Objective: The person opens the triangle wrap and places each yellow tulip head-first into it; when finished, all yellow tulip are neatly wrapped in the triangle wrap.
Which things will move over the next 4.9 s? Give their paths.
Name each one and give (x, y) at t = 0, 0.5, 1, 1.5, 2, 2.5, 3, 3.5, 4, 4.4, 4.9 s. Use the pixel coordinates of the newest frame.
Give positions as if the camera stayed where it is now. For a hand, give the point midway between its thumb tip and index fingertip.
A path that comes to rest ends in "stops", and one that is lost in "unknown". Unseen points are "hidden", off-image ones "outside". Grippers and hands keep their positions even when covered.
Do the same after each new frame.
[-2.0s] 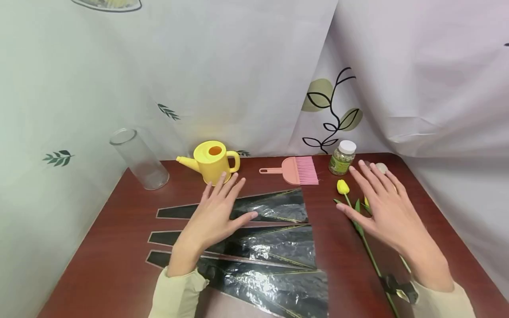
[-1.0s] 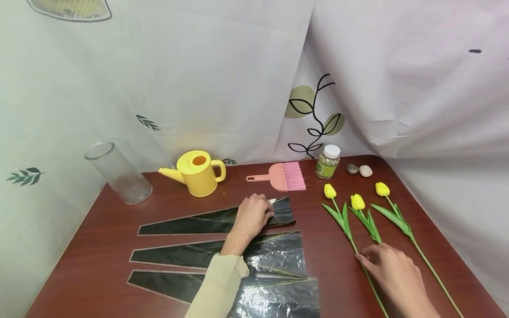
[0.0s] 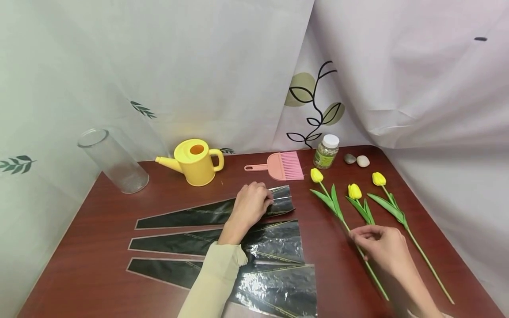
yellow tulip: (348, 229) (346, 213) (351, 191) (295, 197) (281, 204) (279, 204) (279, 204) (262, 205) (253, 206) stops
black triangular plastic wrap: (225, 212) (221, 212) (221, 211) (215, 213) (214, 214) (214, 215) (215, 215) (220, 209) stops
left hand: (268, 202) (266, 201) (265, 200) (260, 199) (258, 203) (259, 203) (259, 203) (266, 201) stops
right hand: (351, 236) (343, 218) (333, 194) (285, 202) (298, 197) (325, 194) (323, 195) (298, 203) (296, 192) (313, 199) (313, 202)

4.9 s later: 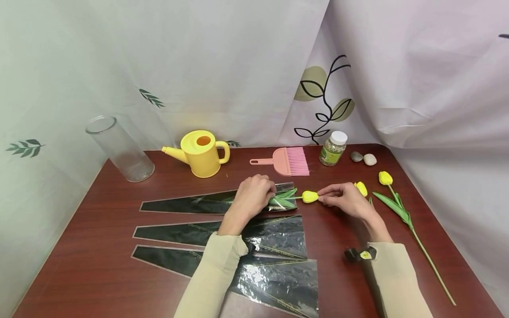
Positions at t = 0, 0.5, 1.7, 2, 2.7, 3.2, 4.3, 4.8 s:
yellow tulip: (261, 200) (238, 200) stops
yellow tulip: (382, 235) (382, 235) (382, 235) (382, 235) (389, 242) (390, 239) (390, 225) (328, 228)
left hand: (270, 195) (272, 194) (285, 219) (283, 233) (279, 230) (279, 228) stops
right hand: (319, 199) (299, 198) (382, 223) (389, 238) (388, 245) (388, 240) (377, 224) (320, 230)

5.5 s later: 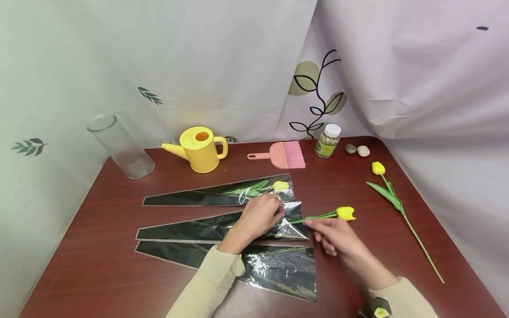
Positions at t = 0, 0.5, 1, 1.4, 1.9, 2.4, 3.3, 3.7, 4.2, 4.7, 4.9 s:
yellow tulip: (293, 222) (292, 222) (291, 222) (277, 223) (260, 224) (259, 223) (241, 224) stops
left hand: (279, 216) (278, 214) (278, 214) (280, 215) (280, 214) (280, 214) (281, 215) (282, 215) (283, 216) (292, 233) (299, 261)
right hand: (304, 226) (334, 219) (334, 218) (318, 220) (303, 221) (323, 216) (302, 223) (302, 224) (300, 224) (387, 205) (411, 213)

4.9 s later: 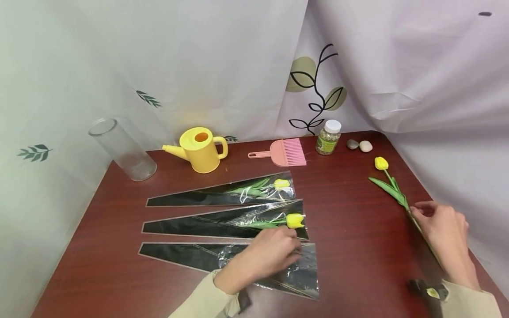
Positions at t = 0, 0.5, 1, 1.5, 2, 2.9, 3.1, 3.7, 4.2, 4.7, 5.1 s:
yellow tulip: (410, 212) (410, 212) (404, 216) (400, 218) (386, 220) (376, 245) (360, 247) (311, 256) (295, 264) (294, 261) (298, 259)
left hand: (299, 259) (301, 272) (300, 268) (303, 265) (304, 264) (304, 256) stops
right hand: (415, 209) (414, 220) (413, 220) (409, 221) (398, 221) (380, 250) (365, 253) (320, 260) (375, 240) (371, 242) (368, 248)

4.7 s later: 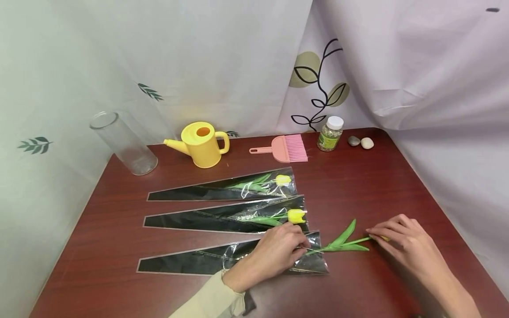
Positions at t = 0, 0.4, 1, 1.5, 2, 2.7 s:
yellow tulip: (313, 252) (313, 252) (299, 255) (276, 258) stops
right hand: (372, 238) (369, 244) (355, 255) (326, 263) (324, 264) (348, 263)

